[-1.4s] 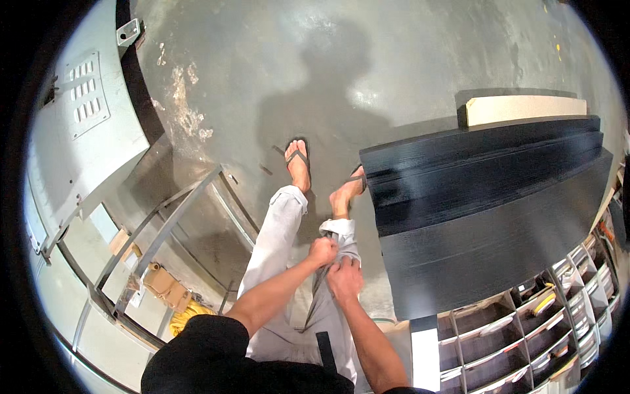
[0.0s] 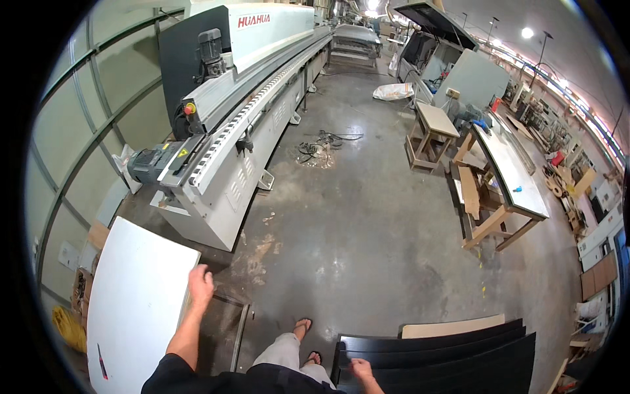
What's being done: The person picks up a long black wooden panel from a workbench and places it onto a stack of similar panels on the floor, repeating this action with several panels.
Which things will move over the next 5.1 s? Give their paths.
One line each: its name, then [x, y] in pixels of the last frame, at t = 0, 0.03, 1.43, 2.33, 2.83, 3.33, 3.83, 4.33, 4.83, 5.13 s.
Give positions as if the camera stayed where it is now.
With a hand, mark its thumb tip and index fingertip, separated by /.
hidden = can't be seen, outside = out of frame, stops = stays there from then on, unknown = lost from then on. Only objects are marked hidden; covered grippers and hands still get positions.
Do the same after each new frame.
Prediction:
right hand: [353, 361]/[350, 364] [358, 362]/[355, 365] [354, 375]/[351, 376] [350, 373]/[349, 375] stops

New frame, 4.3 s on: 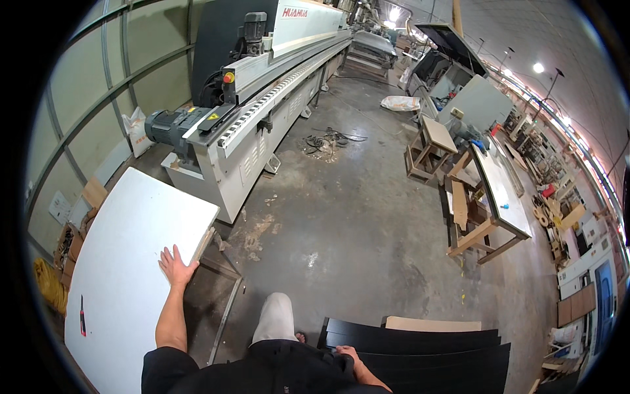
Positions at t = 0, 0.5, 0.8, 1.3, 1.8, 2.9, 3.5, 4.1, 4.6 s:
long black wooden panel: hidden [201, 133] [201, 133] [201, 133] [201, 133] [146, 201] [138, 217] [125, 231] [106, 259]
left hand: [195, 266]/[172, 247] [194, 267]/[171, 247] [196, 265]/[173, 246] [197, 266]/[173, 248] [200, 266]/[176, 248] [153, 228]/[142, 207] [143, 245]/[131, 221] [124, 288]/[112, 258] [113, 321]/[100, 291]
right hand: [334, 348]/[334, 351] [335, 348]/[334, 353] [335, 349]/[335, 352] [334, 350]/[333, 355] [327, 341]/[328, 346] [299, 360]/[299, 362] [296, 353]/[295, 355] [280, 352]/[279, 355] [233, 324]/[232, 327]

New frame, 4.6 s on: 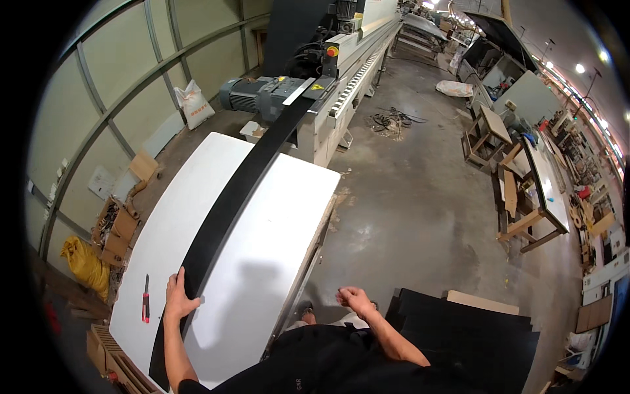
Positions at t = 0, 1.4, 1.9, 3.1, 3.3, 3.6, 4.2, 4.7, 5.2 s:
long black wooden panel: [215, 230] [243, 242] [345, 255] [482, 276] [478, 275] [473, 276] [457, 301] stops
left hand: [196, 301]/[180, 268] outside/[157, 373] [186, 330]/[178, 298] [289, 212]/[277, 196] [310, 221]/[306, 216] [340, 253]/[338, 248] [388, 296]/[380, 293] [394, 298]/[389, 296] [396, 300]/[389, 296]
right hand: [342, 290]/[338, 293] [227, 288]/[232, 286] [366, 258]/[361, 259] [441, 301]/[435, 296] [438, 308]/[428, 304] [392, 317]/[391, 323] [368, 332]/[374, 342] stops

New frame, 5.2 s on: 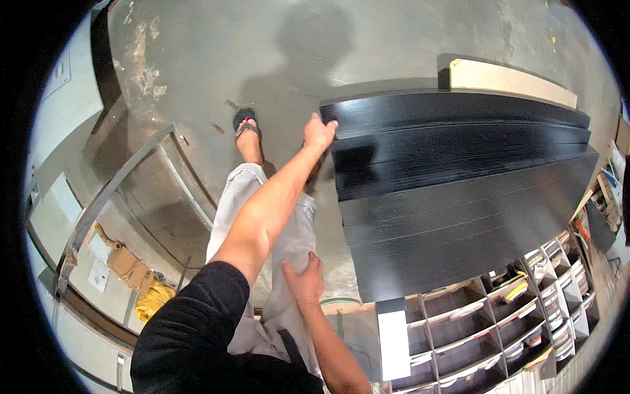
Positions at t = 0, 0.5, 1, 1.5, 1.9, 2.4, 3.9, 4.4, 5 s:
long black wooden panel: [463, 105] [506, 111] stops
left hand: [331, 123]/[314, 118] [301, 227]/[298, 229] [155, 221]/[148, 204] [85, 269]/[68, 272] unknown
right hand: [285, 264]/[313, 255] [287, 260]/[314, 249] [316, 233]/[332, 223] [433, 190]/[427, 190] [377, 218]/[372, 225] [329, 229]/[328, 227] [350, 226]/[354, 218] [336, 227]/[343, 220] [343, 225]/[347, 216]

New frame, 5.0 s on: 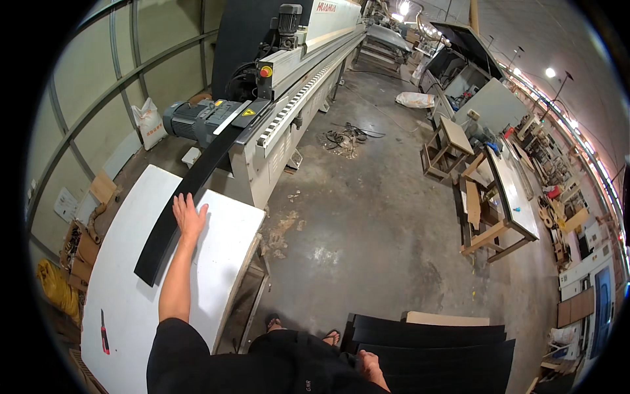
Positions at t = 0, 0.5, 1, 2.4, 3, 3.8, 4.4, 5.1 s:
long black wooden panel: [188, 190] [168, 211] hidden [157, 228] [157, 233] [231, 246] [389, 287] [432, 326]
right hand: [358, 354]/[358, 354] [356, 358]/[356, 358] [355, 359]/[356, 358] [344, 361]/[348, 360] [347, 360]/[345, 362] [302, 317]/[301, 317] [329, 301]/[317, 301] [398, 335]/[384, 335]

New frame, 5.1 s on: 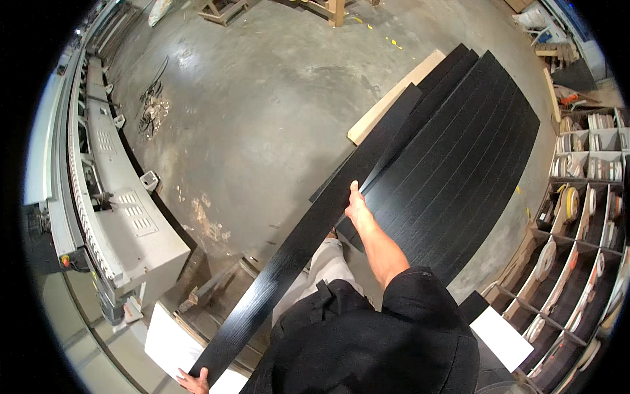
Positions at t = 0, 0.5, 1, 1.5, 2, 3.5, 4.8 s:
long black wooden panel: [320, 219] [313, 206] [344, 168] [357, 157] [364, 148] stops
left hand: [198, 379]/[179, 372] [189, 388]/[188, 378] [251, 284]/[250, 283] [308, 225]/[303, 230] [321, 213]/[316, 219] [343, 272]/[343, 275] [346, 268]/[342, 270]
right hand: [349, 184]/[342, 194] [346, 178]/[343, 185] [329, 235]/[332, 240] [324, 288]/[332, 280] [330, 288]/[337, 279] [339, 287]/[338, 277] [323, 282]/[329, 271]

